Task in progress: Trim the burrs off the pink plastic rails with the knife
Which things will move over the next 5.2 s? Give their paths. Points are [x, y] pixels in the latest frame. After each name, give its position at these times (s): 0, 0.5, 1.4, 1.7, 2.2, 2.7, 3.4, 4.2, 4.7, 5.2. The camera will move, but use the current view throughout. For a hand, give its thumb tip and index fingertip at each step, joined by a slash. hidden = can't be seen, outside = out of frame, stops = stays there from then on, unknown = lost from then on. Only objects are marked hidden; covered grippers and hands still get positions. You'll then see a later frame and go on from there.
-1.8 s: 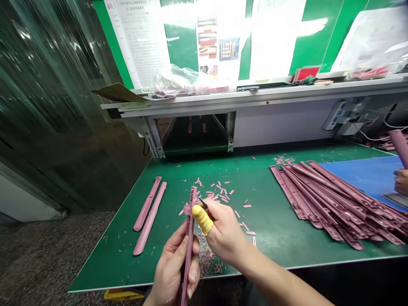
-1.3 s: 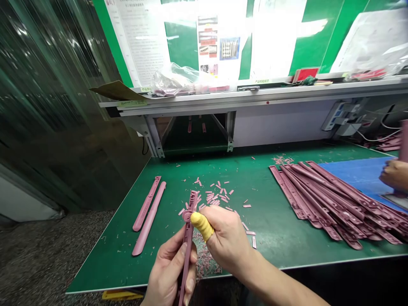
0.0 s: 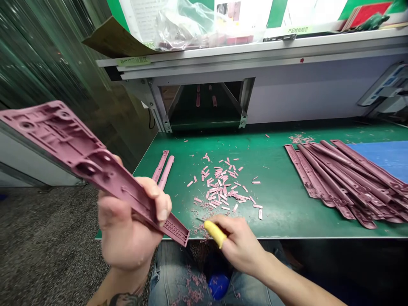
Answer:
red-handled trimming knife: [210, 224] [235, 235] [217, 224] [218, 220] [214, 214] [238, 192] [200, 240] [201, 243] [216, 216] hidden
pink plastic rail: [121, 183] [168, 202] [138, 200] [135, 245] [173, 237] [177, 214] [180, 205] [187, 200] [198, 201] hidden
pink plastic rail: [165, 174] [165, 174] [165, 174] [165, 174] [165, 174] [165, 174] [165, 174] [165, 174] [165, 174] [157, 172]
left hand: [112, 196]/[127, 167] [182, 202]/[162, 171] [170, 223]/[198, 215] [181, 243]/[196, 214] [191, 234]/[197, 206] [185, 209]/[183, 196] [176, 183]/[187, 177] [195, 185]/[191, 175] [200, 183]/[196, 176] [176, 171]/[173, 168]
right hand: [210, 228]/[204, 231] [207, 240]/[209, 239] [208, 230]/[223, 229] [215, 222]/[225, 227] [210, 211]/[221, 220] [227, 203]/[220, 204] [184, 284]/[191, 246] [204, 252]/[196, 237] [204, 219]/[203, 212] unknown

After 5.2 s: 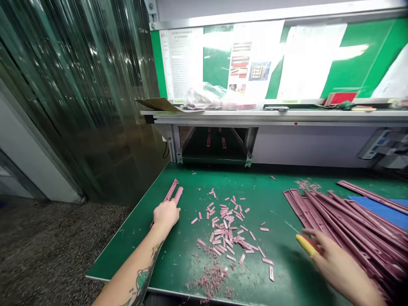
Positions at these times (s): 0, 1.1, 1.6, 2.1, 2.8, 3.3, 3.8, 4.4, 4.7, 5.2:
red-handled trimming knife: hidden [252, 242] [261, 252] [252, 256] [241, 257] [242, 256] [248, 225] [228, 226] [215, 256] [234, 233]
pink plastic rail: [172, 207] [218, 260] [217, 264] [217, 267] [176, 242] [193, 267] [204, 260] [210, 271] [210, 266] [200, 259]
left hand: [183, 205]/[181, 201] [226, 258]/[224, 261] unknown

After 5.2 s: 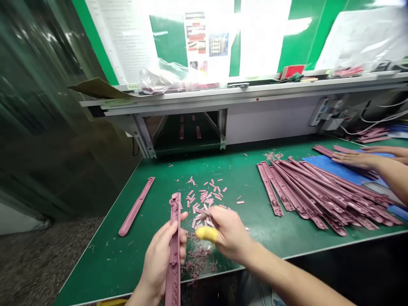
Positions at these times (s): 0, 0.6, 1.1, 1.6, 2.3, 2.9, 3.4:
red-handled trimming knife: [208, 217] [194, 243] [204, 224] [201, 223] [193, 284] [208, 279] [213, 243]
pink plastic rail: [174, 253] [182, 269] [180, 270] [186, 261] [126, 243] [115, 232] [147, 256]
left hand: [181, 220]/[182, 211] [191, 229]/[190, 215] [183, 232]/[186, 218] [189, 243]/[193, 227] [126, 243]/[130, 215] [88, 220]/[106, 197] [173, 265]/[193, 244]
right hand: [198, 244]/[200, 229] [186, 255]/[202, 248] [191, 262]/[200, 228] [190, 240]/[208, 235] [193, 291]/[189, 287] [189, 292]/[188, 268] [212, 251]/[210, 261]

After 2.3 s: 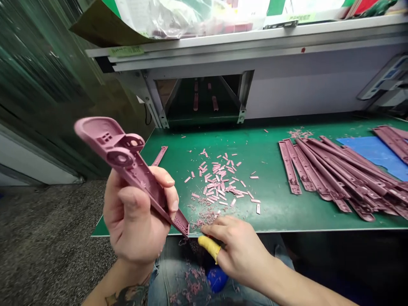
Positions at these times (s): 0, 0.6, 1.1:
red-handled trimming knife: [204, 235] [220, 232] [230, 203]
pink plastic rail: [142, 180] [131, 175] [164, 206]
left hand: [142, 178]/[145, 155] [101, 157]/[118, 138] [187, 217]/[208, 202]
right hand: [204, 239]/[200, 236] [202, 239]/[201, 222] [228, 209]/[225, 218]

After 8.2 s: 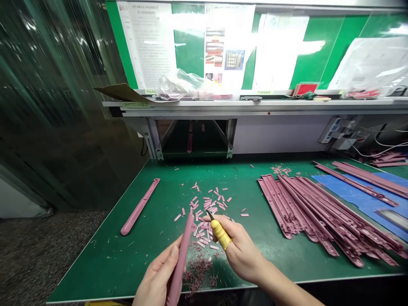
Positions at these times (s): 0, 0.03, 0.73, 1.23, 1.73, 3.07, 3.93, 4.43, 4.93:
red-handled trimming knife: [212, 218] [209, 218] [188, 270] [208, 217] [195, 241] [201, 253] [187, 285] [201, 260] [224, 262]
pink plastic rail: [180, 262] [182, 260] [182, 264] [180, 261] [182, 273] [152, 273] [126, 263] [98, 251] [152, 243]
left hand: [182, 244]/[186, 235] [183, 244]/[188, 235] [187, 226]/[191, 216] [190, 233]/[189, 225] [193, 236]/[190, 221] [153, 216]/[165, 219] unknown
right hand: [213, 226]/[204, 225] [211, 227]/[203, 228] [178, 288]/[199, 278] [202, 241]/[203, 223] [186, 254]/[203, 248] [199, 265]/[189, 258] [190, 289]/[188, 284] [201, 269]/[195, 276] [199, 270]/[200, 280]

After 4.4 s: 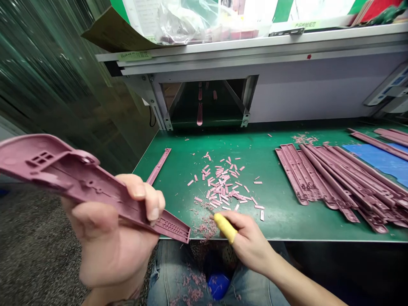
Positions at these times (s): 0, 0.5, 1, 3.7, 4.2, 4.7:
red-handled trimming knife: [215, 216] [240, 218] [219, 222] [208, 135] [242, 222] [242, 198]
pink plastic rail: [105, 191] [168, 197] [157, 185] hidden hidden hidden
pink plastic rail: [200, 113] [200, 113] [200, 113] [197, 113] [192, 187] [207, 204]
left hand: [93, 205]/[119, 182] [195, 217]/[201, 194] [176, 214]/[203, 208] unknown
right hand: [216, 222]/[210, 228] [215, 222]/[216, 231] [211, 251]/[216, 222] [197, 121]/[198, 123] [215, 220]/[214, 222] [225, 193]/[220, 197]

